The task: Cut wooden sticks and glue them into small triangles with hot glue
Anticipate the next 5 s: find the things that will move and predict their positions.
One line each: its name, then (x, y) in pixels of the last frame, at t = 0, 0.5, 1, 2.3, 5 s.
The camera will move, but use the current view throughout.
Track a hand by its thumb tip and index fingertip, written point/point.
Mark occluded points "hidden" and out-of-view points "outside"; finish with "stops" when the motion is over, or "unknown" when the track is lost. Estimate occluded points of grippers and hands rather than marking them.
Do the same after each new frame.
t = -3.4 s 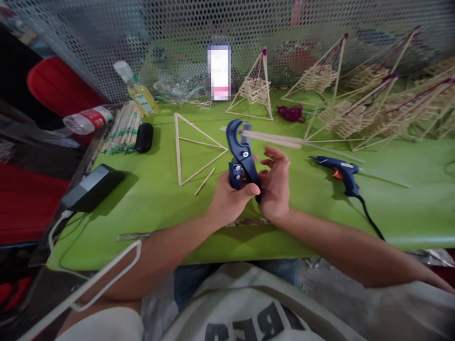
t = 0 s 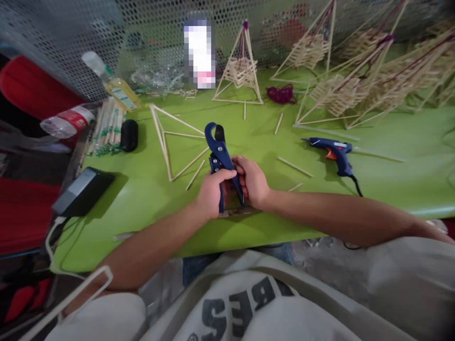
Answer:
blue cutting pliers: (222, 161) (216, 142) (223, 127) (218, 119) (218, 119)
short wooden stick: (196, 174) hidden hidden (213, 172) (210, 168)
short wooden stick: (293, 189) (293, 189) (293, 189) (278, 193) hidden
left hand: (238, 171)/(240, 173) (226, 168)/(233, 153) (220, 152)/(230, 150) (211, 179)/(207, 183) (209, 173)/(210, 178)
right hand: (233, 154)/(231, 169) (269, 117)/(262, 129) (250, 131)/(254, 142) (292, 185)/(287, 188) (252, 117)/(257, 112)

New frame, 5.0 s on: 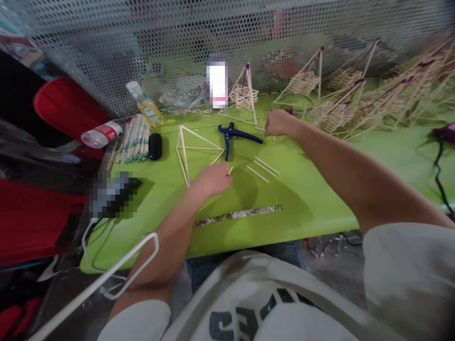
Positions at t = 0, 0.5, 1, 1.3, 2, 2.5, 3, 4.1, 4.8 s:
bunch of short wooden sticks: hidden hidden hidden (243, 148) (251, 166) (237, 163) (237, 166) (233, 161) (235, 159)
short wooden stick: (229, 173) (228, 181) (234, 166) (231, 153) hidden hidden hidden hidden hidden
left hand: (227, 178)/(227, 182) (231, 182)/(229, 182) (236, 172)/(232, 175) (235, 159)/(237, 156) (250, 164)/(247, 150) (240, 158)/(235, 147) (246, 165)/(235, 139) (242, 158)/(231, 136) (241, 161)/(247, 162)

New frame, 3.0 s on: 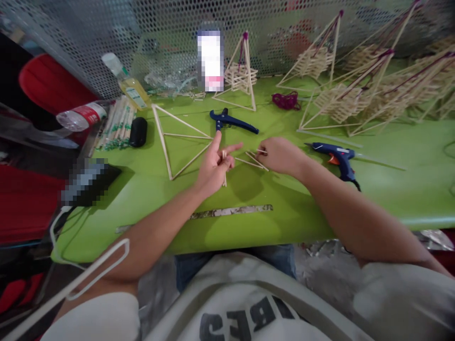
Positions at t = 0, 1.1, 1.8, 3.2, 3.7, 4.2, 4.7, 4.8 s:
bunch of short wooden sticks: (224, 157) (217, 151) (222, 149) (233, 155) (239, 147) (204, 139) (200, 143) (198, 146)
short wooden stick: (249, 163) (249, 163) (249, 163) (241, 179) hidden hidden hidden hidden
left hand: (233, 157)/(223, 126) (228, 149)/(216, 121) (229, 153)/(235, 153) (239, 158)/(243, 158) (245, 153)/(247, 158) (209, 131)/(213, 140) (205, 134)/(207, 129) (204, 132)/(207, 136)
right hand: (259, 155)/(264, 160) (257, 143)/(259, 146) (258, 150)/(257, 149) (249, 138)/(233, 136) (241, 143)/(227, 139) (241, 194)/(238, 197) (249, 170)/(247, 171) (245, 166)/(242, 169)

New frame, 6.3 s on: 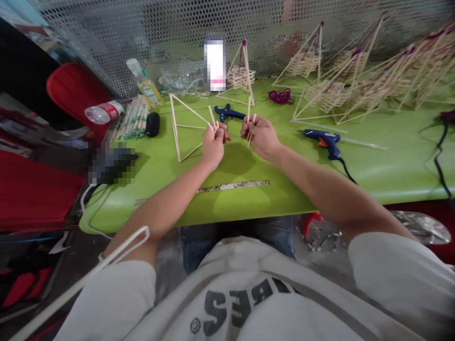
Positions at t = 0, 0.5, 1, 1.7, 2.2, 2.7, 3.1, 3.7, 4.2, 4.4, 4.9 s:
bunch of short wooden sticks: (215, 125) (225, 129) (225, 130) (231, 135) (233, 139) (232, 140) (232, 141) (235, 143) stops
left hand: (222, 126)/(224, 129) (233, 132)/(236, 131) (232, 130)/(234, 130) (239, 141)/(243, 131) (243, 142)/(245, 142) (244, 142)/(242, 145) (245, 143)/(244, 144) (245, 146)/(247, 143) (247, 147)/(246, 147) (246, 147)/(248, 145) (248, 147)/(247, 148)
right hand: (244, 120)/(245, 122) (232, 135)/(229, 139) (233, 134)/(234, 142) (236, 140)/(237, 145) (235, 140)/(238, 144) (237, 139)/(237, 140) (237, 140)/(239, 138) (243, 123)/(246, 131) (234, 131)/(238, 135) (246, 114)/(248, 123) (238, 129)/(244, 134)

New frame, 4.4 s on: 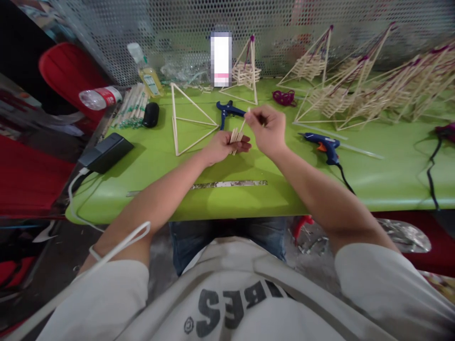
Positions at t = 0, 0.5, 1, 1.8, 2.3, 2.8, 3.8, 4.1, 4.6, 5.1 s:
bunch of short wooden sticks: (235, 139) (236, 139) (236, 139) (235, 139) (234, 138) (235, 135) (233, 139) (231, 134) (237, 131) (230, 127)
left hand: (246, 145)/(248, 143) (248, 145)/(246, 146) (245, 144)/(246, 145) (245, 142)/(248, 142) (241, 142)/(246, 142) (242, 137)/(239, 142) (239, 136)/(242, 147) (238, 132)/(241, 139) (246, 135)/(241, 142) (236, 131)/(237, 132)
right hand: (248, 110)/(250, 121) (239, 125)/(244, 132) (247, 108)/(250, 119) (249, 114)/(251, 121) (259, 98)/(261, 113) (243, 131)/(242, 132) (247, 126)/(241, 137) (243, 123)/(240, 134) (237, 130)/(236, 135) (234, 135)/(232, 134)

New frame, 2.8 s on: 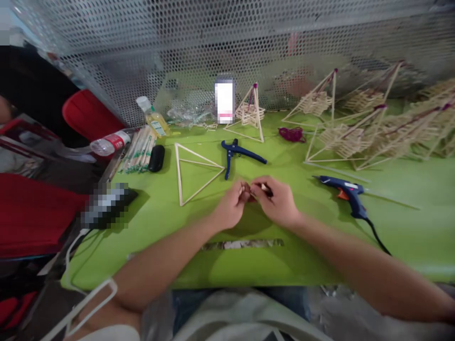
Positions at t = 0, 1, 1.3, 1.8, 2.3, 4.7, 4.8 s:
bunch of short wooden sticks: (244, 189) (241, 191) (239, 184) (245, 184) (238, 176) (233, 191) (234, 192)
bunch of disposable chopsticks: hidden hidden hidden hidden hidden (128, 77) (189, 55)
left hand: (251, 191)/(248, 195) (249, 190)/(252, 199) (247, 184)/(250, 188) (255, 189)/(250, 193) (244, 180)/(245, 180) (238, 191)/(241, 191) (239, 192)/(241, 192)
right hand: (252, 186)/(251, 186) (256, 181)/(250, 189) (253, 179)/(249, 185) (246, 188)/(245, 187) (243, 186)/(240, 183) (140, 89)/(147, 98) (198, 95)/(199, 108)

